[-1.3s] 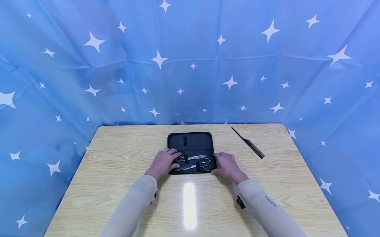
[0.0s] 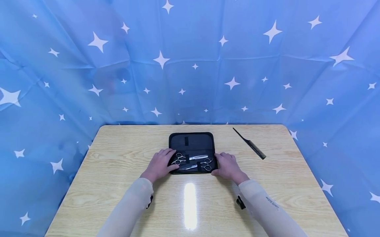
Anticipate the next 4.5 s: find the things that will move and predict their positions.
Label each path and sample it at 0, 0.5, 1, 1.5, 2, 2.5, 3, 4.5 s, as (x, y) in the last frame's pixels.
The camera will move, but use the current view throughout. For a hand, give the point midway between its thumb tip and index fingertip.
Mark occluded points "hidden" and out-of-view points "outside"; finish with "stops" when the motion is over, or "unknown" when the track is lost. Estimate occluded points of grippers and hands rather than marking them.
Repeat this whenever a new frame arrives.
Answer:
black tail comb: (249, 143) (249, 143) (249, 143) (247, 142) (248, 142) (247, 148) (246, 152) (220, 149)
right hand: (218, 163) (222, 160) (236, 155) (251, 144) (251, 143) (251, 148) (252, 154) (228, 150)

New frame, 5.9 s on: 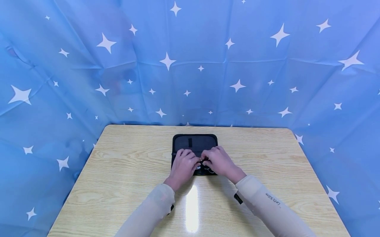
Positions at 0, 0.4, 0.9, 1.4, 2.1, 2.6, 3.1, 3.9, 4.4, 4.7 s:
black tail comb: (201, 159) (197, 157) (198, 156) (198, 157) (202, 154) (215, 144) (217, 143) (214, 143) stops
left hand: (204, 161) (200, 159) (196, 157) (197, 159) (194, 158) (183, 161) stops
right hand: (208, 162) (216, 151) (223, 153) (223, 151) (227, 149) (240, 143) (243, 144) (239, 144) stops

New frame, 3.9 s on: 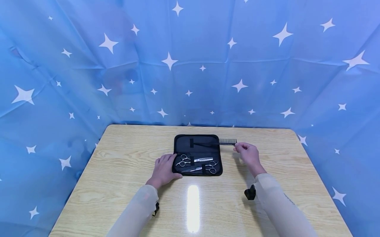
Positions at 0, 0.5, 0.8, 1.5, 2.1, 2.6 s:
black tail comb: (216, 144) (215, 143) (213, 144) (204, 144) (198, 144) (198, 144)
right hand: (241, 144) (240, 143) (238, 144) (230, 145) (224, 145) (222, 147)

